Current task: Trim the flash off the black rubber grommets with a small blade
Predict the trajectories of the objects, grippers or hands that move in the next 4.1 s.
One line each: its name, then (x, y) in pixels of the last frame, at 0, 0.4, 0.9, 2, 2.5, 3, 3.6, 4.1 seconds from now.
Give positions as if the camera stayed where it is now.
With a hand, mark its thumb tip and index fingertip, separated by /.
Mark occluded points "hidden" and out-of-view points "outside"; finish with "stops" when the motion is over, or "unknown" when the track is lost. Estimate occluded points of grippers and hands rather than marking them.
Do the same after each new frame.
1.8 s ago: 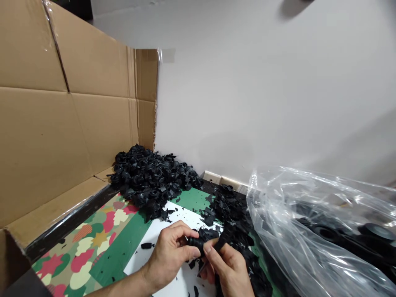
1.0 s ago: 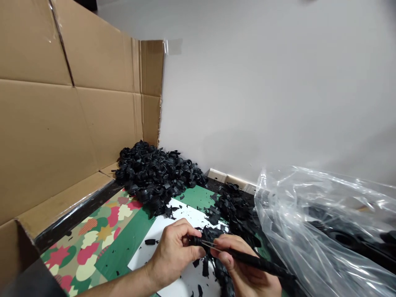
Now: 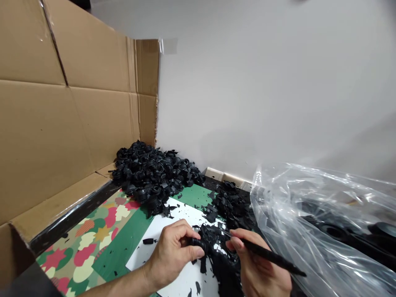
black-handled trimming tool: (265, 253) (253, 251) (263, 243) hidden (227, 210) (212, 223) (223, 213) (235, 217)
left hand: (202, 251)/(203, 243) (201, 248)/(203, 243) (200, 249)/(201, 242) outside unknown
right hand: (233, 239)/(232, 235) (228, 245)/(223, 242) (244, 236)/(234, 237) unknown

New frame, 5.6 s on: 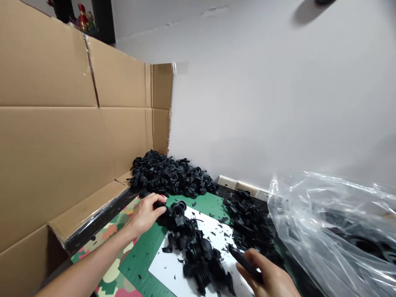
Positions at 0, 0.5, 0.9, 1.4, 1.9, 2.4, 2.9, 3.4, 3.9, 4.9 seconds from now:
black-handled trimming tool: hidden hidden hidden (266, 240) (251, 255) (248, 257) (282, 253) (235, 244) (226, 249) (249, 249)
black rubber grommet: hidden (176, 237) (176, 237) (176, 239) (199, 240) (200, 241) (203, 249) (200, 235) (205, 238) (201, 237)
bunch of untrimmed black grommets: (197, 250) (206, 238) stops
black rubber grommet with ragged flash: hidden (180, 194) (181, 203) stops
left hand: (162, 208)/(167, 204) (180, 188)/(181, 184) (179, 198)/(180, 197) (180, 244)/(179, 231) (204, 246)/(193, 231) (203, 252)/(197, 236) (205, 260)/(200, 238) (201, 235)/(197, 230) (210, 246)/(203, 238) (200, 230)/(198, 225)

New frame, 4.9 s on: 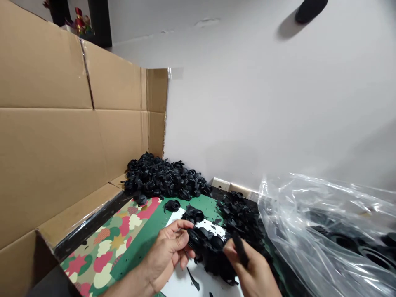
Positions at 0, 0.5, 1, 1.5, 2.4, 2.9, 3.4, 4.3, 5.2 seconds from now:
black-handled trimming tool: (240, 251) (221, 252) (233, 249) (243, 246) (246, 248) (268, 249) (231, 257) (245, 255) (280, 249)
black rubber grommet: (192, 239) (199, 250) (204, 253) (185, 240) (213, 257) (190, 252) (204, 253) (208, 270) (196, 253)
left hand: (193, 233)/(192, 228) (203, 239)/(203, 238) (211, 264)/(213, 246) (190, 234)/(189, 227) (223, 258)/(205, 256) (197, 247)/(188, 244) (209, 260)/(198, 263) (214, 273)/(201, 272) (202, 272)/(196, 240)
right hand: (223, 245)/(228, 261) (204, 249)/(202, 255) (213, 248)/(222, 262) (228, 241)/(227, 254) (235, 237)/(233, 248) (252, 240)/(254, 252) (215, 245)/(213, 260) (234, 243)/(230, 258) (259, 236)/(252, 239)

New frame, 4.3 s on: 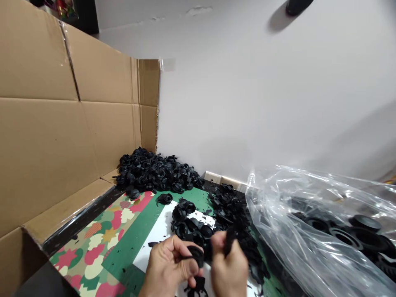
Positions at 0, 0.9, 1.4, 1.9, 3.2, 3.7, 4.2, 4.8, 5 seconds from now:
black-handled trimming tool: (230, 241) (261, 234) (263, 234) (265, 236) (237, 236) (230, 237) (220, 237) (220, 240) (220, 242)
black rubber grommet: (195, 257) (185, 243) (185, 243) (185, 243) (186, 242) (191, 238) (199, 238) (194, 241) (193, 242)
left hand: (200, 259)/(188, 259) (189, 259)/(185, 231) (187, 259)/(187, 234) (189, 258)/(187, 233) (190, 257)/(187, 233) (194, 256)/(191, 230) (202, 255)/(204, 232) (196, 244)/(196, 235) (194, 243)/(195, 237)
right hand: (220, 231)/(216, 245) (243, 223)/(238, 227) (245, 224)/(232, 230) (246, 225)/(231, 232) (224, 228)/(211, 239) (218, 229)/(205, 244) (202, 236)/(202, 248) (202, 236)/(201, 254) (206, 235)/(205, 246)

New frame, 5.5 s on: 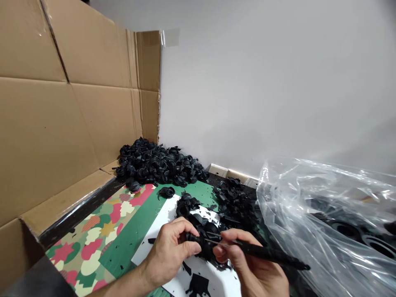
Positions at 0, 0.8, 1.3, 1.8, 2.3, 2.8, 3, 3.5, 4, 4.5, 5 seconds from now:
black-handled trimming tool: (260, 252) (245, 246) (243, 244) (247, 250) (273, 244) (248, 246) (247, 247) (276, 257) (253, 245) (249, 248) (250, 262)
black rubber grommet: (194, 241) (191, 243) (192, 243) (191, 243) (194, 247) (191, 243) (192, 243) (198, 251) (193, 243) (192, 243) (193, 247)
left hand: (198, 246)/(200, 239) (199, 249)/(202, 247) (200, 249)/(203, 248) (198, 250)/(201, 249) (201, 253)/(200, 248) (201, 251)/(200, 246) (201, 251)/(200, 245) (205, 260)/(204, 253) (201, 250)/(200, 246) (201, 249)/(200, 248) (202, 254)/(202, 253)
right hand: (233, 240)/(225, 236) (219, 237)/(216, 239) (219, 233)/(214, 243) (217, 238)/(214, 243) (241, 228)/(239, 235) (221, 234)/(217, 241) (219, 236)/(216, 242) (234, 234)/(230, 237) (226, 235)/(220, 243) (221, 237)/(216, 245) (216, 246)/(211, 251)

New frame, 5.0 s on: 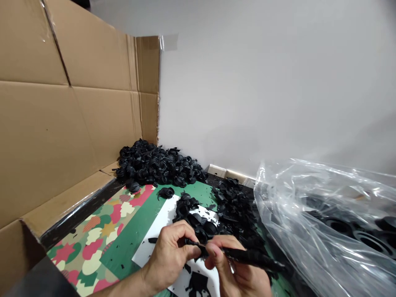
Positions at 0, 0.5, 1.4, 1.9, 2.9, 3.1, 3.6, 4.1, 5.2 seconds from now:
black-handled trimming tool: (246, 257) (265, 243) (252, 245) (245, 255) (262, 237) (261, 237) (248, 255) (244, 259) (251, 252)
right hand: (214, 242)/(209, 247) (237, 232)/(231, 236) (225, 235)/(221, 242) (216, 247)/(213, 250) (247, 233)/(232, 237) (245, 233)/(232, 237) (219, 251)/(214, 247) (214, 252)/(211, 250) (223, 248)/(217, 248)

